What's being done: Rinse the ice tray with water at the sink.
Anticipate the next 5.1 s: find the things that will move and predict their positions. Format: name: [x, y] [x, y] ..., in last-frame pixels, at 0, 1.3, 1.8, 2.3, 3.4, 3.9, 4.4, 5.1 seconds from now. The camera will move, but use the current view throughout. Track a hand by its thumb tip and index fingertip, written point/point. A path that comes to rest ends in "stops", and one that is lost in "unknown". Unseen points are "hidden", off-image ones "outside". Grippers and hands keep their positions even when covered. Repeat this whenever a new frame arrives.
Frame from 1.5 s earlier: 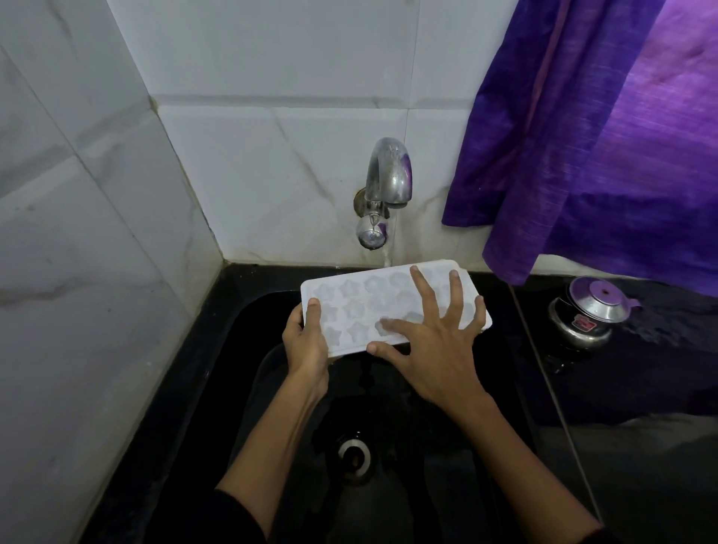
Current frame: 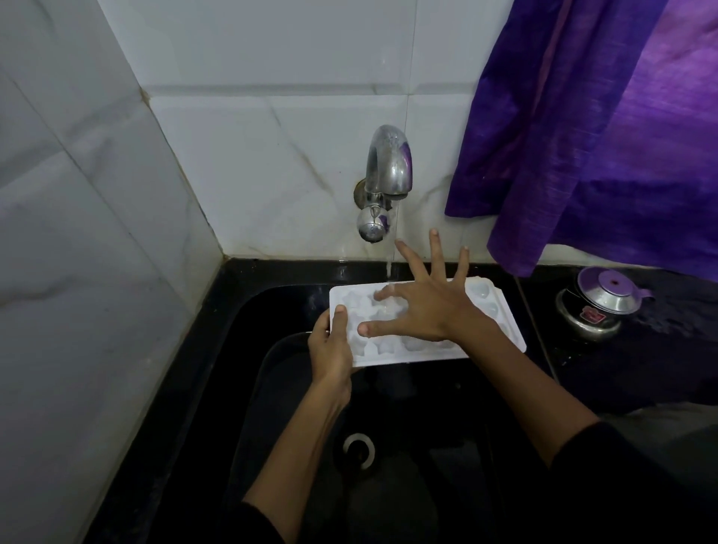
white ice tray: [426, 323] [428, 330] [426, 325] [425, 308] [419, 306] [439, 325] [449, 327] [436, 332]
left hand: [341, 305]/[350, 304] [340, 314]/[352, 313] [343, 310]/[352, 309] [341, 296]/[350, 295] [338, 298]/[348, 296] [347, 312]/[367, 312] [355, 311]/[376, 314] [346, 319]/[364, 321]
right hand: [360, 330]/[370, 291] [358, 342]/[372, 308] [372, 379]/[374, 322] [372, 358]/[372, 303] [371, 353]/[380, 330] [356, 338]/[368, 306] [355, 345]/[361, 308] [346, 356]/[356, 334]

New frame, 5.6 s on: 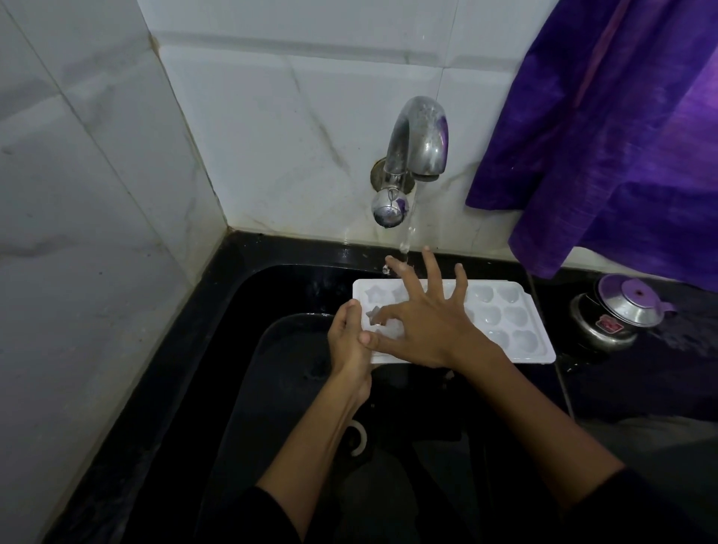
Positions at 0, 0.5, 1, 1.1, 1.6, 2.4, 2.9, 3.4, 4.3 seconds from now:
white ice tray: [451, 321] [443, 320] [433, 312] [433, 315] [409, 315] [385, 311] [380, 311] [375, 316] [380, 428]
left hand: [358, 300]/[376, 302] [350, 303]/[369, 302] [338, 296]/[358, 293] [338, 300]/[356, 297] [322, 297]/[341, 296] [295, 292]/[309, 290] [295, 291]/[315, 290] [281, 292]/[302, 291] [285, 410]/[299, 419]
right hand: [355, 337]/[364, 316] [352, 362]/[365, 330] [354, 363]/[360, 343] [356, 373]/[359, 352] [423, 239]/[412, 233] [360, 206]/[367, 204] [366, 200]/[365, 199] [484, 265]/[485, 260] [479, 442]/[478, 422]

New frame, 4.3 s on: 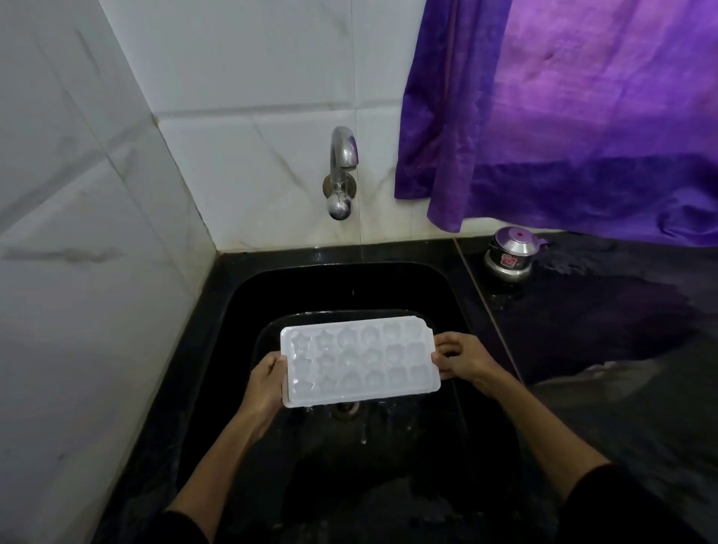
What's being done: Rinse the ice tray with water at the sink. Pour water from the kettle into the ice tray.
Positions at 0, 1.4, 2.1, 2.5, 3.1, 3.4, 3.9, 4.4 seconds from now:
white ice tray: [359, 361] [378, 399] [372, 393] [362, 409] [565, 357] [647, 383] [635, 395] [637, 396]
left hand: [287, 359]/[298, 365] [283, 428]/[276, 407] [285, 405]/[279, 391] [277, 427]/[287, 427] [434, 381]/[432, 367] [546, 392]/[541, 371] [533, 396]/[532, 389] [538, 396]/[528, 388]
right hand: [431, 357]/[429, 346] [479, 391]/[466, 373] [473, 394]/[469, 375] [456, 397]/[449, 400] [652, 357]/[673, 337] [717, 380]/[702, 368] [706, 387]/[696, 382] [707, 387]/[700, 382]

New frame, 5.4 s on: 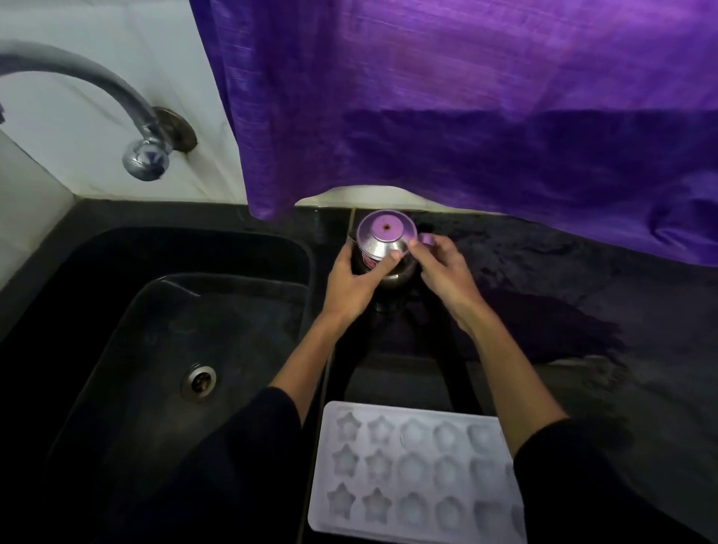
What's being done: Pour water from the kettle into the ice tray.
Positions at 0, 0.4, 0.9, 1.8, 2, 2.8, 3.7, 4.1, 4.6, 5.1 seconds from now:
small steel kettle with purple lid: [388, 246] [388, 244] [432, 286] [619, 485] [618, 489] [638, 503] [648, 504] [648, 533] [657, 543] outside
left hand: [398, 255]/[370, 235] [395, 255]/[374, 235] [441, 296]/[407, 261] [624, 509]/[605, 459] [618, 507]/[603, 462] [629, 519]/[630, 484] outside/[603, 470] outside/[626, 500] outside/[624, 501] outside/[637, 517]
right hand: [407, 243]/[411, 241] [405, 246]/[416, 247] [473, 286]/[477, 292] [709, 497]/[707, 505] [701, 491]/[701, 500] outside outside outside outside outside

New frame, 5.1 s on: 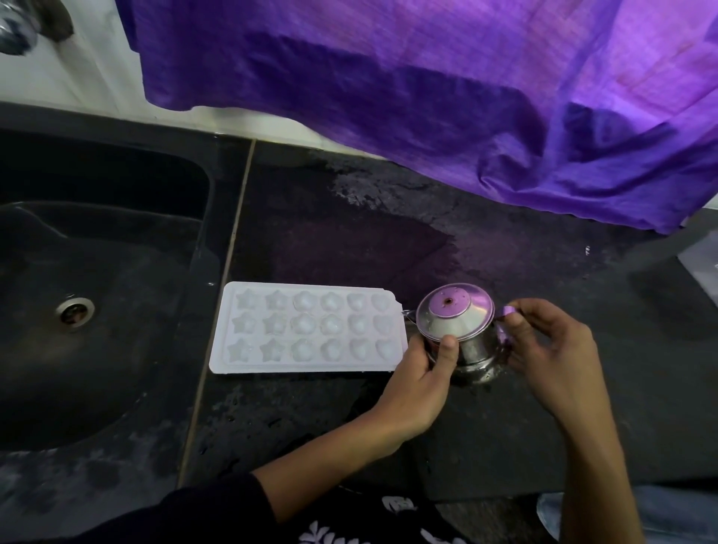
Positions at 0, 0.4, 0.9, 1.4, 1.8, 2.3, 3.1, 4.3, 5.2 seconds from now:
small steel kettle with purple lid: [461, 331] [462, 328] [464, 358] [466, 361] [469, 361] [470, 357] [437, 314] [433, 308] [435, 328]
left hand: [455, 333]/[450, 319] [478, 334]/[455, 316] [463, 364]/[457, 349] [466, 365]/[466, 350] [468, 365]/[469, 351] [467, 363]/[467, 350] [415, 311]/[428, 304] [416, 314]/[424, 298] [416, 332]/[430, 325]
right hand: [501, 308]/[495, 308] [512, 322]/[508, 321] [510, 340]/[500, 337] [513, 342]/[502, 337] [516, 340]/[505, 336] [524, 342]/[509, 338] [477, 285]/[467, 282] [484, 291]/[471, 290] [477, 300]/[463, 297]

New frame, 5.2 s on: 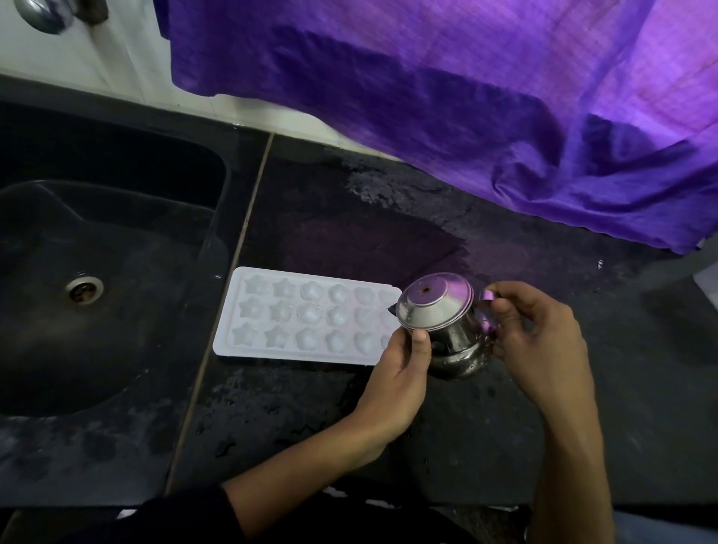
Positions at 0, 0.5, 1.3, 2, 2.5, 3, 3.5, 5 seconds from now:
small steel kettle with purple lid: [443, 322] [450, 320] [443, 343] [447, 346] [446, 339] [419, 299] [405, 292] [415, 290]
left hand: [424, 325]/[438, 320] [444, 334]/[435, 311] [432, 354]/[428, 339] [436, 356]/[430, 339] [435, 350]/[426, 322] [406, 303]/[404, 285] [384, 291]/[395, 288] [404, 301]/[402, 280]
right hand: [488, 296]/[474, 291] [511, 307]/[493, 303] [491, 320]/[478, 325] [496, 322]/[483, 322] [498, 318]/[482, 315] [469, 275]/[455, 269] [442, 261]/[432, 259] [462, 268]/[450, 260]

